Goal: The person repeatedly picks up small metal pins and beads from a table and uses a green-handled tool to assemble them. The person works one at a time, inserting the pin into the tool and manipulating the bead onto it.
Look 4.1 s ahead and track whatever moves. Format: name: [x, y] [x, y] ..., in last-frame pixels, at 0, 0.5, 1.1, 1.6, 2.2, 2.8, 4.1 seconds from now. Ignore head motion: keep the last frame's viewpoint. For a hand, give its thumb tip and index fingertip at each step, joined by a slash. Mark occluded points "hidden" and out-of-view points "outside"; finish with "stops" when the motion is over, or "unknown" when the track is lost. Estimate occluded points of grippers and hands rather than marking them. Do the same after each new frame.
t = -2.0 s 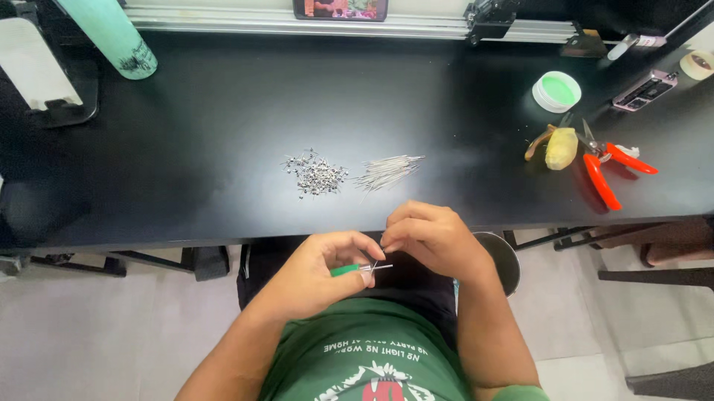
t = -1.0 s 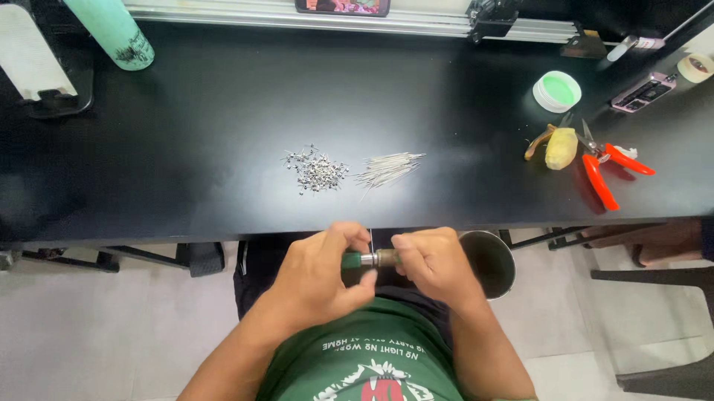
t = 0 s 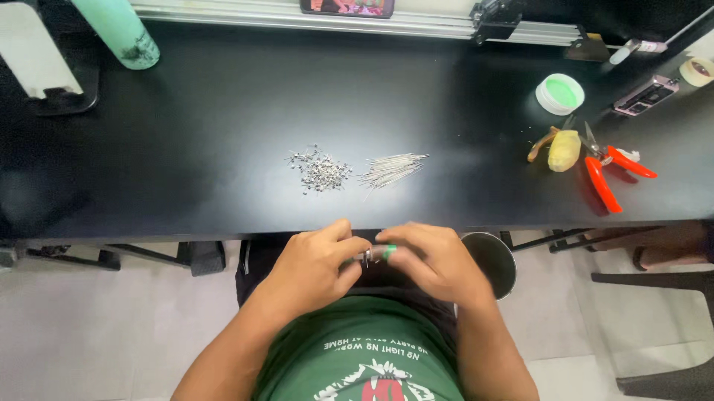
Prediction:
green-handled tool with thin metal rod: [359, 256] [346, 254] [287, 187] [337, 247] [366, 258] [350, 259] [356, 261]
green and brown twisting sleeve tool: [386, 253] [392, 247] hidden hidden hidden [406, 223] [389, 260]
left hand: [352, 259]/[363, 254] [357, 271]/[365, 213] [314, 182]/[294, 159] [361, 246]/[365, 229] [368, 260]/[381, 245] [364, 266]/[375, 243] [369, 272]/[362, 251]
right hand: [389, 246]/[380, 241] [398, 249]/[386, 238] [402, 176]/[405, 174] [401, 179]/[404, 173] [398, 208]/[402, 211] [402, 232]/[385, 210] [393, 246]/[406, 275]

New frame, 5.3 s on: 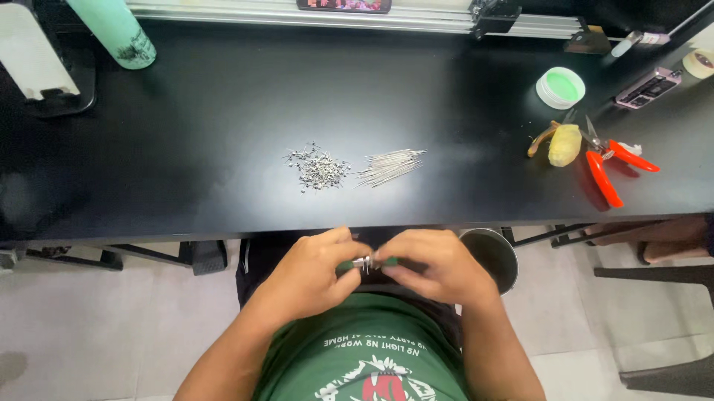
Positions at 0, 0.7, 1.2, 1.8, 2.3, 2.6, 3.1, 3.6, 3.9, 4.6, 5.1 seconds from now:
green-handled tool with thin metal rod: [351, 264] [310, 206] [310, 235] [352, 265] [346, 253] [347, 260] [356, 258] [361, 256] [361, 257] [349, 247] [284, 194]
green and brown twisting sleeve tool: [386, 262] [449, 178] hidden hidden [402, 243] [382, 255] [386, 254] [387, 255] [386, 255] [417, 230] hidden
thin metal pin: hidden hidden hidden [377, 259] [365, 245] [369, 242] [369, 257] [369, 264] [370, 261] [366, 244] hidden
left hand: [353, 268]/[370, 259] [331, 209]/[316, 167] [336, 229]/[334, 205] [372, 270]/[387, 253] [364, 259]/[364, 239] [366, 268]/[372, 248] [357, 262]/[364, 255] [357, 257]/[368, 252] [357, 256]/[367, 251] [362, 263]/[366, 191] [318, 188]/[300, 165]
right hand: [382, 266]/[378, 262] [429, 186]/[421, 164] [400, 164]/[404, 168] [387, 235]/[390, 237] [400, 250]/[395, 236] [390, 263]/[387, 272] [388, 247]/[382, 235] [388, 268]/[380, 252] [394, 239]/[383, 241] [413, 240]/[402, 216] [402, 173]/[403, 171]

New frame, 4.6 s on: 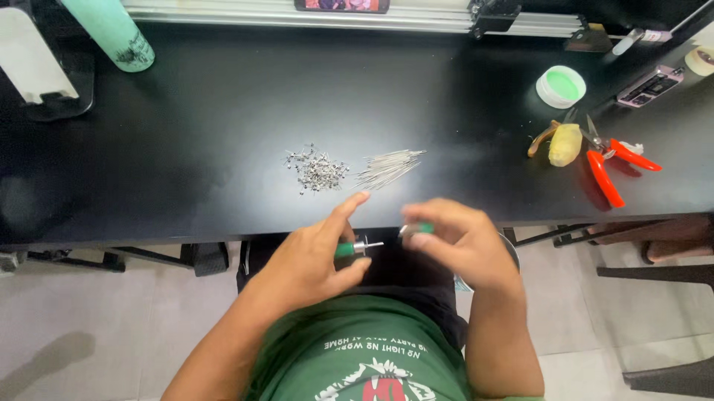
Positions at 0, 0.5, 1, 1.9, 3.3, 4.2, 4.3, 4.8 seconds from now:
green-handled tool with thin metal rod: [348, 248] [282, 195] [333, 250] [348, 259] [363, 256] [358, 259] [356, 257] [293, 188]
green and brown twisting sleeve tool: [416, 231] hidden hidden [414, 228] [389, 252] [386, 258] [384, 256] hidden
left hand: [361, 264]/[365, 192] [316, 189]/[299, 166] [359, 249]/[363, 231] [368, 268]/[372, 245] [354, 249]/[371, 246] [358, 255]/[380, 224] [360, 258]/[378, 218] [318, 183]/[302, 153]
right hand: [412, 241]/[401, 217] [401, 174]/[403, 172] [402, 167]/[404, 168] [410, 236]/[392, 213] [398, 239]/[388, 239] [388, 239]/[388, 276] [388, 245]/[377, 260] [415, 181]/[409, 164]

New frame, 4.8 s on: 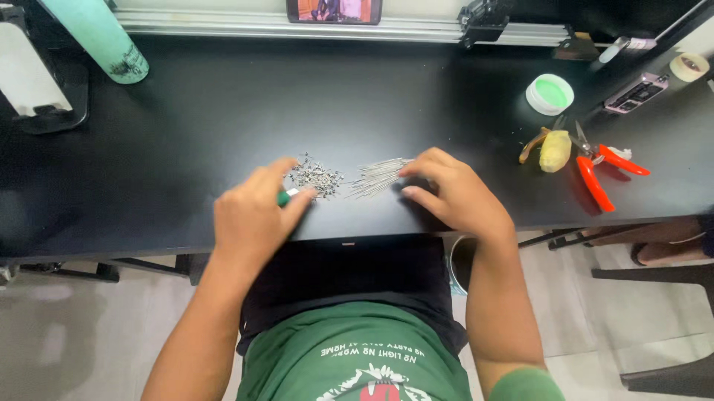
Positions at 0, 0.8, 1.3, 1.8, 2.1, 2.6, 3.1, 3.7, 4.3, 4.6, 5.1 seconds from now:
green-handled tool with thin metal rod: [286, 197] [350, 273] [339, 264] [342, 268] [351, 267] [356, 265] [352, 266] [339, 252] [278, 193] stops
green and brown twisting sleeve tool: hidden hidden [398, 234] [374, 264] [385, 264] [380, 262] [378, 260] [409, 223] hidden hidden hidden
bunch of straight metal pins: [380, 176] [380, 176] [380, 176] [380, 176] [380, 176] [380, 176] [380, 176] [380, 176] [376, 183] [388, 191] [378, 191]
thin metal pin: hidden [375, 261] [358, 254] [364, 255] [368, 255] [368, 262] [363, 269] [357, 249] hidden hidden hidden
left hand: [311, 192]/[294, 162] [361, 279]/[376, 252] [359, 272]/[361, 247] [358, 276]/[363, 255] [366, 279]/[363, 246] [353, 261]/[369, 250] [350, 268]/[360, 263] [354, 273]/[356, 206] [307, 185]/[270, 151] [303, 185]/[272, 154] [303, 188]/[275, 158]
right hand: [407, 189]/[401, 172] [380, 242]/[385, 246] [395, 244]/[382, 221] [383, 267]/[381, 280] [389, 240]/[399, 280] [388, 239]/[388, 273] [384, 251]/[377, 253] [403, 234]/[394, 215] [387, 179]/[387, 174] [403, 184]/[403, 184] [384, 196]/[388, 196]

